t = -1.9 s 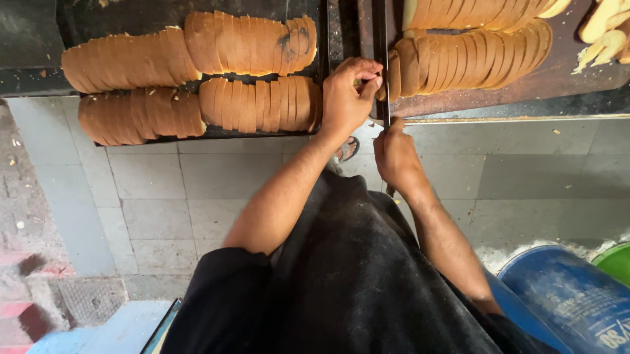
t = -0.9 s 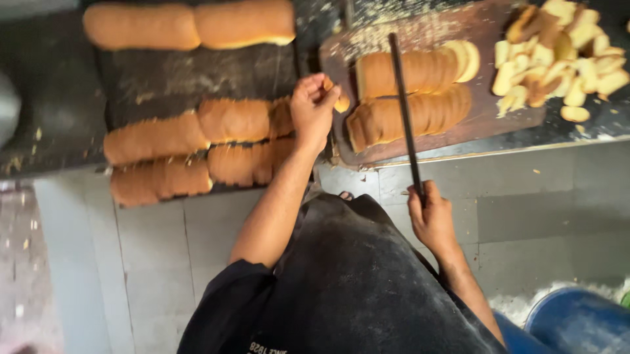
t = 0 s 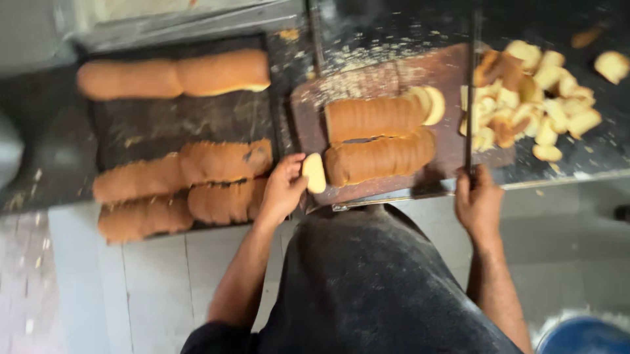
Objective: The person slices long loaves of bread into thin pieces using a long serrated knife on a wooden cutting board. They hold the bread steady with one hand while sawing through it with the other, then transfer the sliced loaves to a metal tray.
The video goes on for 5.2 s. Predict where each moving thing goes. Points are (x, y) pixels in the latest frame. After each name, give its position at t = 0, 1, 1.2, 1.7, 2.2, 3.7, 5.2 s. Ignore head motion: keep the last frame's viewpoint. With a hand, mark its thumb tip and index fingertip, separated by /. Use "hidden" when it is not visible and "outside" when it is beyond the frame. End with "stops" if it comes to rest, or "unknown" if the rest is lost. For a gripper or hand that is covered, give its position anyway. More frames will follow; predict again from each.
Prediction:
long serrated knife: (471, 103) (489, 72) (483, 69) (483, 69) (483, 69) hidden (486, 112)
sliced bread loaf: (379, 117) (376, 115) (378, 119) (380, 120) (366, 93) (183, 134) (172, 137)
sliced bread loaf: (380, 158) (380, 158) (380, 158) (380, 158) (380, 158) (380, 158) (398, 151)
bread end slice: (314, 173) (326, 124) (328, 127) hidden hidden hidden hidden
left hand: (308, 177)/(305, 156) (334, 134)/(322, 113) (332, 137)/(320, 119) (343, 137)/(328, 115) (350, 112)/(319, 85) (174, 158)/(139, 131) (359, 178)/(356, 133)
right hand: (463, 171)/(466, 173) (488, 120)/(508, 112) (454, 117)/(465, 105) (430, 125)/(441, 98) (404, 116)/(415, 51) (194, 142)/(186, 111) (491, 144)/(492, 143)

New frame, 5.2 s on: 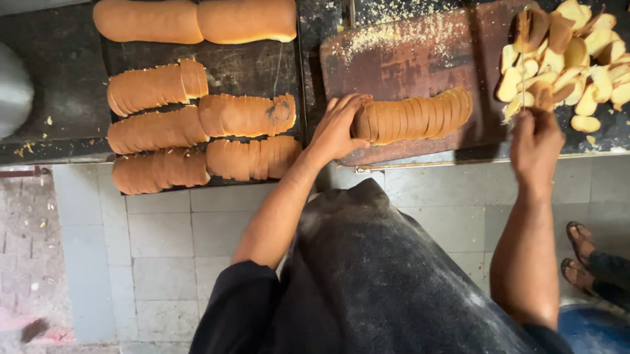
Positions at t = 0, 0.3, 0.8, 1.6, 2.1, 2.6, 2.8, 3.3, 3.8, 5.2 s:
long serrated knife: (525, 74) (428, 101) (344, 118) (347, 145) (346, 147) (351, 136) (354, 159) (359, 178) (449, 227) hidden
sliced bread loaf: (413, 118) (409, 117) (406, 122) (405, 119) (404, 121) (407, 123) (407, 130) (401, 137) stops
left hand: (366, 146)/(367, 93) (364, 143)/(359, 97) (348, 131)/(344, 111) (345, 126)/(342, 113) (342, 124)/(340, 114) (345, 126)/(345, 118) (350, 129)/(350, 122) (346, 144)/(346, 143) (391, 185)/(392, 182) unknown
right hand: (521, 116)/(522, 116) (424, 168)/(419, 165) (357, 180)/(361, 175) (356, 207)/(363, 207) (353, 208)/(362, 206) (356, 200)/(365, 199) (358, 218)/(365, 216) (343, 216)/(352, 212) (417, 258)/(423, 256) (505, 284)/(509, 279)

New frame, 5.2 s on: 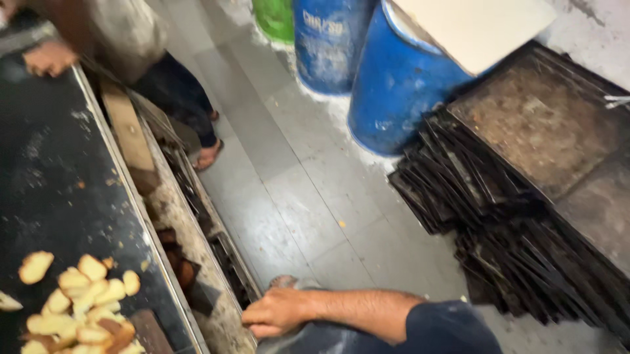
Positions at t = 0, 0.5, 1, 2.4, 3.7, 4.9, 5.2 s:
long serrated knife: hidden (196, 326) hidden outside stops
right hand: (254, 330)/(249, 323) (267, 314)/(268, 311) (267, 313)/(257, 306) outside outside outside outside

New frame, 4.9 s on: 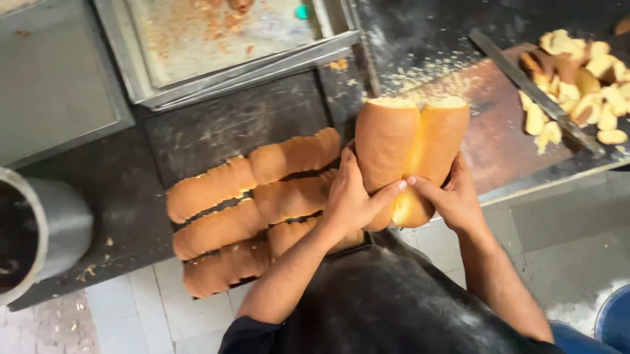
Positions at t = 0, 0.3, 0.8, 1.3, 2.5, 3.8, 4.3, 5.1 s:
long serrated knife: (532, 90) (532, 90) (532, 90) (528, 94) (519, 141) (580, 91) (562, 150) (509, 169)
whole bread loaf: (384, 152) (486, 149) (468, 146) (474, 152) (471, 150) (475, 152) (528, 170) (529, 177)
whole bread loaf: (431, 157) (490, 157) (469, 157) (436, 174) (443, 188) (443, 188) (464, 204) (464, 194)
pile of bread offcuts: (576, 87) (576, 87) (576, 87) (576, 87) (576, 87) outside (627, 144) (627, 144)
wooden cutting board: (477, 128) (477, 128) (477, 128) (477, 128) (459, 135) (453, 137) (466, 156) (466, 156)
left hand: (404, 187)/(362, 141) (473, 169)/(421, 133) (459, 150)/(423, 124) (484, 149)/(459, 119) (403, 165)/(368, 151) (407, 155)/(375, 144) (473, 234)/(448, 173) (482, 224)/(452, 181)
right hand: (414, 180)/(428, 144) (483, 173)/(510, 136) (485, 186)/(495, 157) (577, 144)/(597, 133) (545, 202)/(548, 189) (599, 145)/(609, 131) (570, 211)/(575, 202) (520, 225)/(529, 220)

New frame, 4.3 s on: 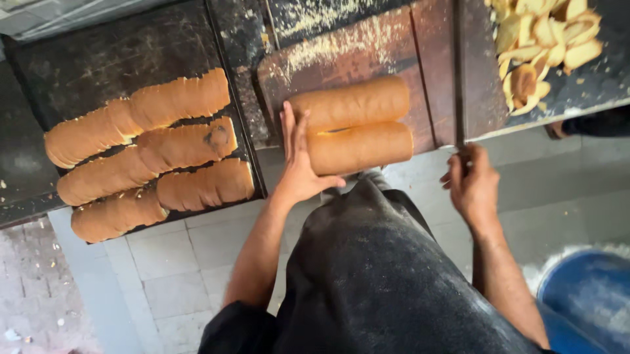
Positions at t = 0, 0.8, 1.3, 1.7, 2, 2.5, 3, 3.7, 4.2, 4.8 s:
long serrated knife: (459, 84) (410, 106) (407, 107) (400, 110) (403, 119) (399, 114) (396, 100) (407, 158) (398, 110) (396, 115)
left hand: (343, 180)/(298, 110) (358, 168)/(310, 119) (395, 91)/(379, 67) (396, 83)/(382, 66) (395, 82)/(380, 67) (391, 84)/(378, 67) (388, 84)/(379, 68) (390, 85)/(378, 70) stops
right hand: (453, 155)/(462, 145) (411, 170)/(423, 165) (424, 166)/(431, 169) (417, 165)/(424, 165) (417, 177)/(424, 174) (409, 177)/(416, 171) (404, 158)/(409, 155) (413, 202)/(419, 198) (408, 165)/(416, 163) (405, 169)/(414, 165)

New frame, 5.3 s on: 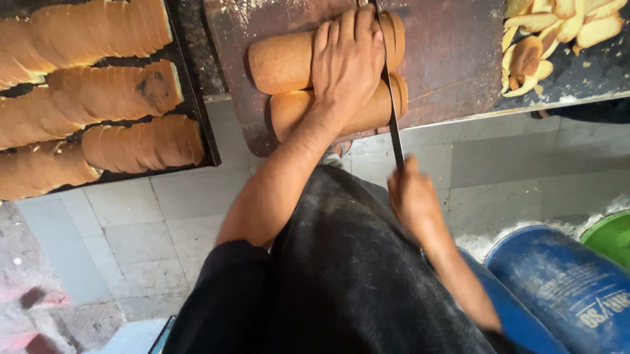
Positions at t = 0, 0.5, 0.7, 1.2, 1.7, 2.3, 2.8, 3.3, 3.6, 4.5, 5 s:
long serrated knife: (391, 103) (387, 137) (384, 128) (388, 77) (387, 86) (389, 111) (384, 130) (381, 125) (380, 71) (375, 66) (375, 63)
left hand: (380, 37)/(369, 9) (381, 37)/(367, 13) (380, 38)/(364, 14) (373, 36)/(359, 12) (375, 34)/(358, 11) (376, 33)/(361, 10) (374, 34)/(360, 12) (370, 34)/(358, 14) (364, 34)/(351, 10) (367, 34)/(356, 12) (369, 35)/(356, 17)
right hand: (392, 169)/(403, 165) (390, 183)/(398, 178) (382, 158)/(391, 151) (395, 154)/(404, 153) (395, 166)/(403, 161) (391, 181)/(401, 172) (383, 165)/(392, 161) (380, 150)/(390, 143) (387, 144)/(397, 140) (380, 142)/(391, 132) (377, 140)/(385, 132)

